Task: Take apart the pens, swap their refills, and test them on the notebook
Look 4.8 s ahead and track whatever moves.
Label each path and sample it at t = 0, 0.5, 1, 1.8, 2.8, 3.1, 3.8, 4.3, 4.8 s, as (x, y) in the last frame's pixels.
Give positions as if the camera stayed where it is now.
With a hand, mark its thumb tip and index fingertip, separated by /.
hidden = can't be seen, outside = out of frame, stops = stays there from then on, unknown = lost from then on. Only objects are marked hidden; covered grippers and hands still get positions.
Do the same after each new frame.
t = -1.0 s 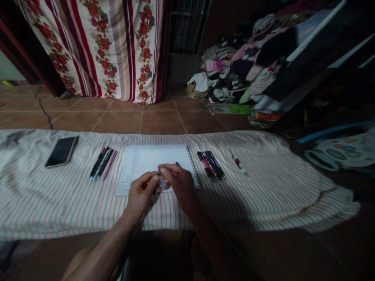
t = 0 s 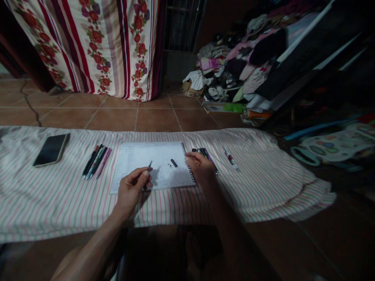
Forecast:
black pen barrel with refill: (144, 173) (145, 174) (145, 174) (146, 176) (151, 178) stops
black pen grip section: (174, 163) (174, 161) (174, 161) (170, 156) (162, 161) (160, 163) (157, 166) stops
left hand: (151, 172)/(152, 170) (152, 173)/(153, 171) (150, 172)/(152, 171) (154, 174)/(155, 173) (159, 176)/(159, 176) (159, 175)/(160, 175) (159, 174)/(159, 174) (158, 175)/(159, 173) (157, 175)/(159, 177)
right hand: (187, 158)/(185, 155) (174, 163)/(172, 162) (175, 164)/(174, 160) (173, 154)/(171, 152) (166, 159)/(165, 156) (163, 162)/(162, 158) (161, 164)/(161, 161) (161, 166)/(160, 161) (159, 167)/(159, 163)

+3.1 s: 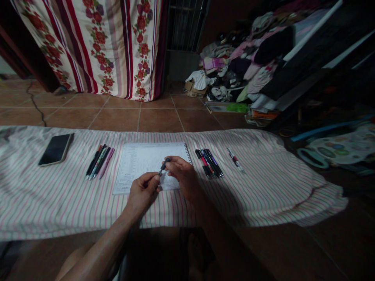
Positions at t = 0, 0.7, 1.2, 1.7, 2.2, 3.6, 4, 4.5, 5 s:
left hand: (162, 177)/(163, 177) (162, 176)/(162, 175) (161, 177)/(162, 175) (159, 177)/(162, 178) (161, 176)/(162, 173) (158, 178)/(162, 176) (160, 178)/(162, 185) (155, 179)/(160, 177) (156, 181)/(160, 176)
right hand: (166, 164)/(165, 159) (164, 166)/(163, 162) (164, 167)/(163, 162) (162, 169)/(161, 164) (162, 169)/(159, 164) (162, 169)/(160, 166) (161, 170)/(158, 164) (155, 170)/(159, 170) (157, 170)/(162, 172)

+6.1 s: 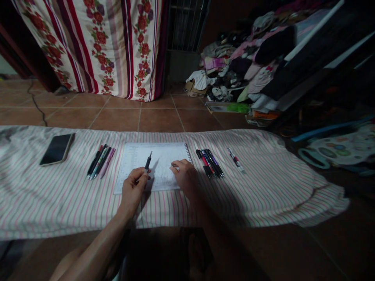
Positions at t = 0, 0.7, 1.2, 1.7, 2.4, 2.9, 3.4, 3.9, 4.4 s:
black pen barrel with refill: (142, 176) (148, 179) (156, 182) stops
black pen grip section: (148, 162) (156, 167) (164, 171) stops
silver pen tip cone: (173, 166) (172, 155) (172, 158) (171, 159) stops
left hand: (149, 174)/(151, 173) (157, 177)/(158, 179) (163, 180)/(165, 183) stops
right hand: (172, 167)/(171, 166) (172, 153)/(170, 151) (174, 154)/(172, 153) (173, 156)/(171, 155) stops

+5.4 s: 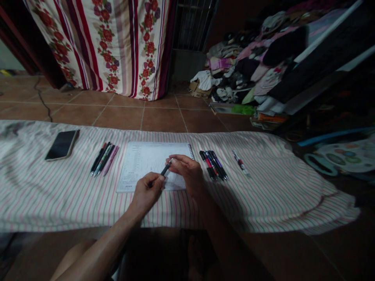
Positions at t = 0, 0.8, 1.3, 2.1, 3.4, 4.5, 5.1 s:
black pen grip section: (165, 169) (165, 169) (165, 169) (165, 169) (163, 169) (160, 172) (159, 174)
silver pen tip cone: (171, 162) (171, 160) (170, 160) (170, 159) (168, 164) (165, 168) hidden
left hand: (165, 177)/(165, 184) (165, 177)/(164, 183) (165, 177)/(164, 183) (165, 177)/(164, 182) (161, 177)/(161, 182) (155, 179)/(158, 176) (155, 180)/(157, 178)
right hand: (171, 158)/(170, 157) (170, 160)/(169, 157) (170, 160)/(169, 157) (171, 160)/(169, 156) (168, 163)/(169, 161) (165, 166)/(166, 168) (163, 167)/(167, 170)

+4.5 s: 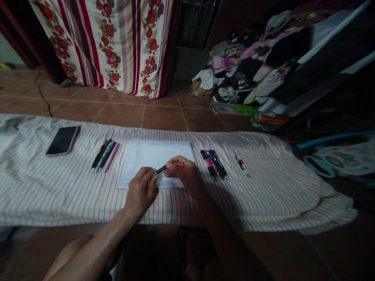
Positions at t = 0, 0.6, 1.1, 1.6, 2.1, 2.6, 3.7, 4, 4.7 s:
black pen barrel with refill: (152, 176) (152, 178) (153, 179) (152, 181) (152, 179) (151, 179) (152, 179) (155, 180) (159, 184)
black pen grip section: (161, 169) (160, 172) (162, 174) (162, 177) (162, 174) (160, 173) (160, 173) (162, 169) (165, 170)
left hand: (156, 176)/(159, 173) (156, 178)/(158, 175) (157, 180)/(160, 176) (155, 184)/(158, 177) (156, 179)/(159, 179) (156, 179)/(157, 180) (156, 179)/(158, 181) (163, 176)/(162, 182) (167, 176)/(169, 185)
right hand: (167, 164)/(168, 166) (165, 165)/(168, 168) (169, 169)/(171, 174) (166, 168)/(173, 184) (166, 163)/(164, 168) (168, 172)/(164, 170) (166, 171)/(164, 169) (165, 166)/(161, 161) (170, 164)/(164, 162)

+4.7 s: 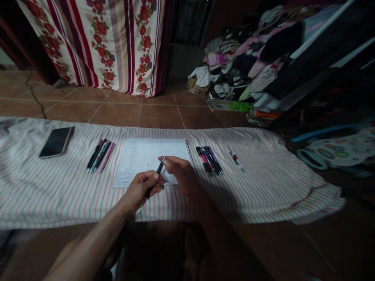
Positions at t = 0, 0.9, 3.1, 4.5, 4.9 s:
black pen barrel with refill: (154, 181) (153, 176) (209, 157) (202, 156) (202, 156)
black pen grip section: (160, 167) (160, 166) (227, 163) (221, 162) (221, 163)
silver pen tip cone: (163, 159) (164, 159) (235, 166) (228, 165) (228, 165)
right hand: (164, 161)/(159, 159) (164, 159)/(159, 158) (196, 151)/(194, 150) (190, 150)/(188, 149) (191, 151)/(188, 150)

